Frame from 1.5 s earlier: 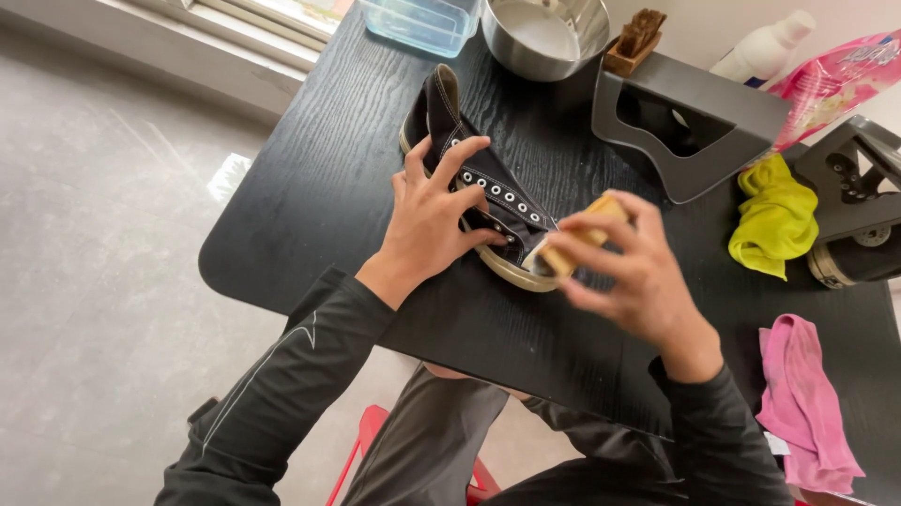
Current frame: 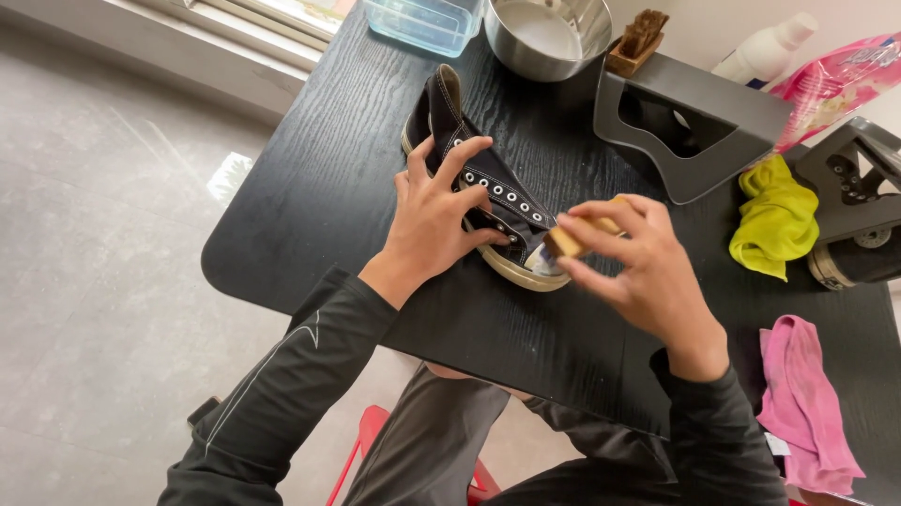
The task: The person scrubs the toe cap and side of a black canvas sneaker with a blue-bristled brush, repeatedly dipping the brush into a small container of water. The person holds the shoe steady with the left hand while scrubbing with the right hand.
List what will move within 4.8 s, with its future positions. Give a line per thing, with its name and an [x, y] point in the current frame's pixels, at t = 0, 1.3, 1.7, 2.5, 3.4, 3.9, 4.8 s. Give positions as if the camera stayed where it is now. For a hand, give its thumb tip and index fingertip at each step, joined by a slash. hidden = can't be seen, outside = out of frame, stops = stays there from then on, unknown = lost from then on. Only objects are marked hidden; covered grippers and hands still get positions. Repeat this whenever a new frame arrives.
wooden brush with blue bristles: [584, 236] [598, 246] [608, 225] [614, 236] [579, 229] [573, 249] [557, 274]
right hand: [561, 263]/[557, 224] [603, 271]/[590, 219] [598, 249]/[628, 217] [605, 251]/[636, 217] [586, 242]/[575, 200] [590, 265]/[561, 225] [566, 290]/[534, 261]

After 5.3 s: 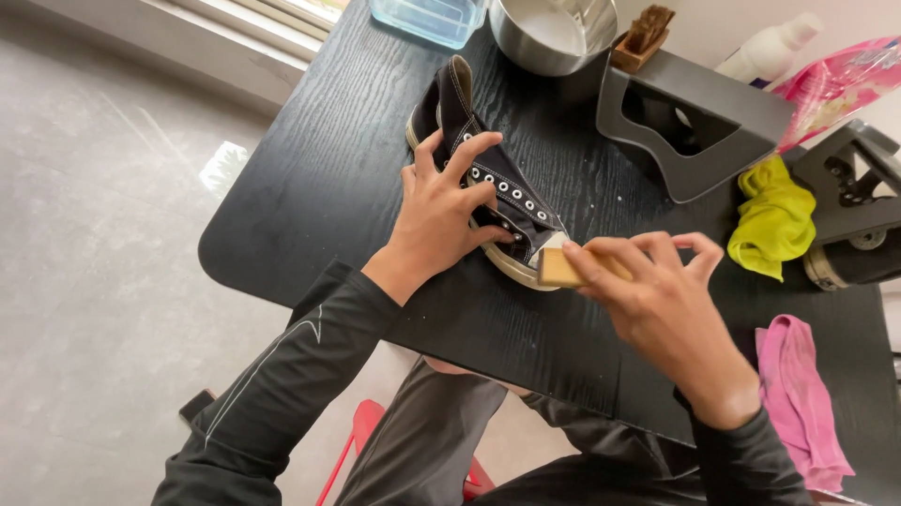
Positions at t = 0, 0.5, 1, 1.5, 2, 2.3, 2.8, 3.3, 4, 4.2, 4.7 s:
wooden brush with blue bristles: [579, 267] [602, 240] [574, 253] [557, 272] [579, 238] [582, 245] [596, 247] [607, 243] [580, 247] [593, 237] [573, 240]
right hand: [590, 289]/[567, 249] [602, 264]/[598, 216] [581, 273]/[574, 230] [566, 290]/[549, 253] [585, 259]/[575, 217] [587, 266]/[574, 222] [595, 282]/[615, 233] [614, 267]/[625, 211] [596, 268]/[577, 223] [615, 253]/[588, 218] [558, 301]/[556, 237]

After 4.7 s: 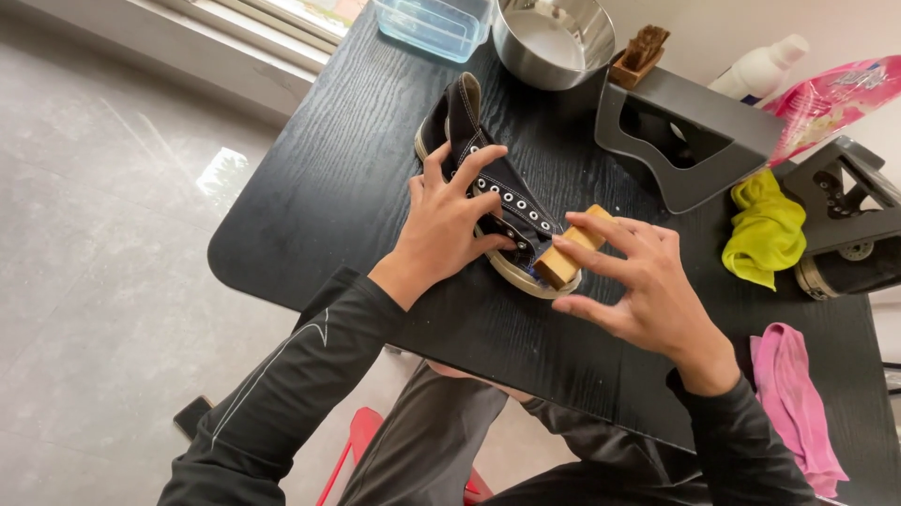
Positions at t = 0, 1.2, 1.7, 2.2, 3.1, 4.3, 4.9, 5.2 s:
wooden brush with blue bristles: [572, 247] [573, 249] [558, 262] [585, 229] [557, 270] [599, 241] [603, 225] [589, 238]
right hand: [557, 306]/[555, 244] [543, 287]/[549, 253] [532, 305]/[531, 268] [582, 241]/[592, 206] [528, 313]/[530, 274] [588, 260]/[602, 226] [584, 243]/[597, 211] [567, 265]/[578, 227]

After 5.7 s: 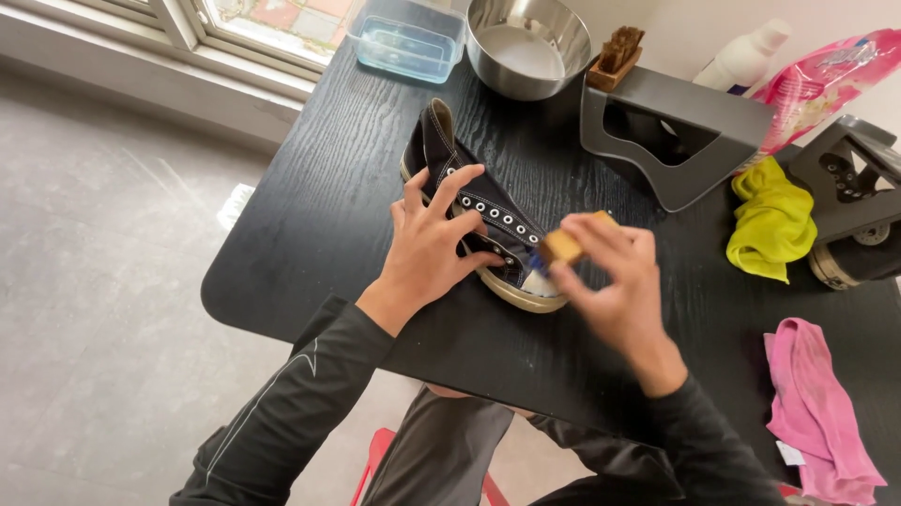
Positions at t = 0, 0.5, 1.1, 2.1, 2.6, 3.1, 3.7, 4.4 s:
black high-top canvas sneaker: [481, 211] [483, 210] [483, 211] [479, 216] [481, 219] [444, 259] [447, 255] [479, 229]
wooden brush with blue bristles: [572, 242] [557, 267] [553, 269] [639, 272] [672, 258] [677, 267] [667, 267] [655, 268]
left hand: [500, 260]/[473, 236] [499, 260]/[474, 237] [498, 258]/[475, 236] [499, 255]/[469, 240] [515, 264]/[500, 234] [466, 294]/[466, 298] [470, 286]/[468, 293] [494, 257]/[493, 249]
right hand: [550, 267]/[564, 225] [529, 306]/[536, 265] [521, 306]/[529, 264] [648, 291]/[663, 254] [670, 277]/[695, 252] [665, 295]/[701, 265] [655, 294]/[692, 265] [623, 298]/[665, 271]

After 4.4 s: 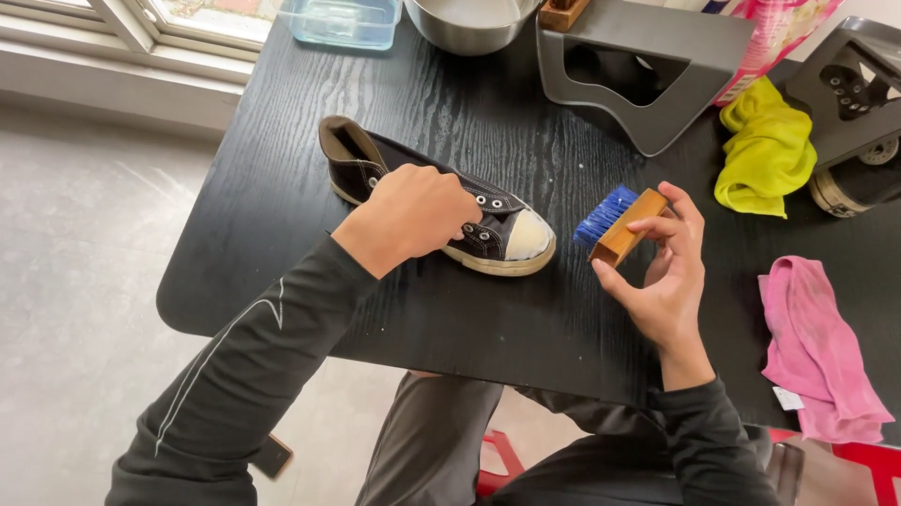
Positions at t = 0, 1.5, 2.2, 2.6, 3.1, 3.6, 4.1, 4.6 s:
wooden brush with blue bristles: [621, 225] [591, 196] [604, 200] [583, 233] [584, 245] [582, 253] [584, 239] [566, 247]
left hand: [456, 233]/[455, 224] [462, 213]/[453, 212] [459, 233]/[456, 228] [462, 235]/[459, 228] [462, 235]/[462, 233] [462, 234]/[460, 235] [452, 226]/[444, 247] [460, 219]/[454, 241]
right hand: [590, 260]/[633, 226] [585, 248]/[620, 192] [607, 252]/[637, 195] [595, 281]/[619, 223] [609, 291]/[623, 245] [615, 301]/[631, 254] [565, 294]/[621, 277] [540, 300]/[603, 286]

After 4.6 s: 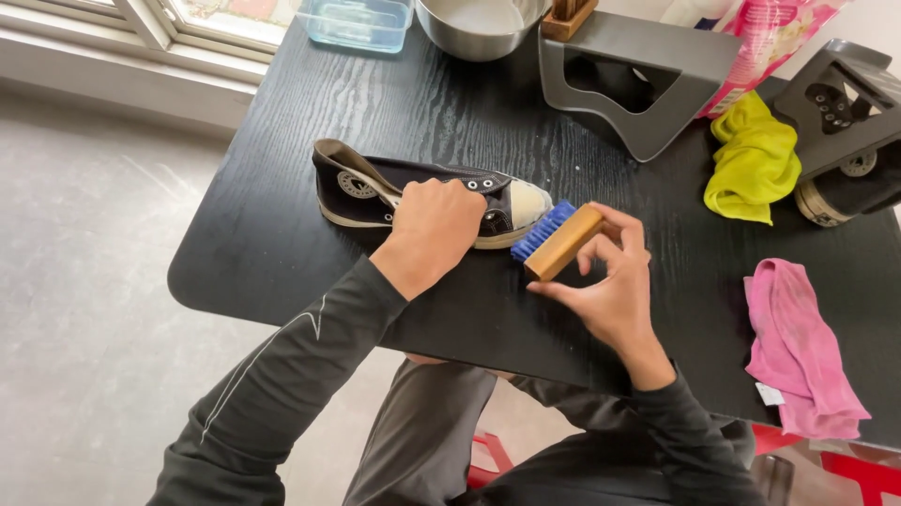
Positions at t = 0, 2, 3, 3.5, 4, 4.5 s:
wooden brush with blue bristles: [558, 239] [574, 215] [583, 206] [586, 196] [589, 197] [571, 201]
right hand: [532, 289]/[592, 277] [551, 261]/[618, 257] [557, 250]/[624, 245] [558, 234]/[621, 229] [559, 232]/[621, 224] [541, 245]/[606, 230]

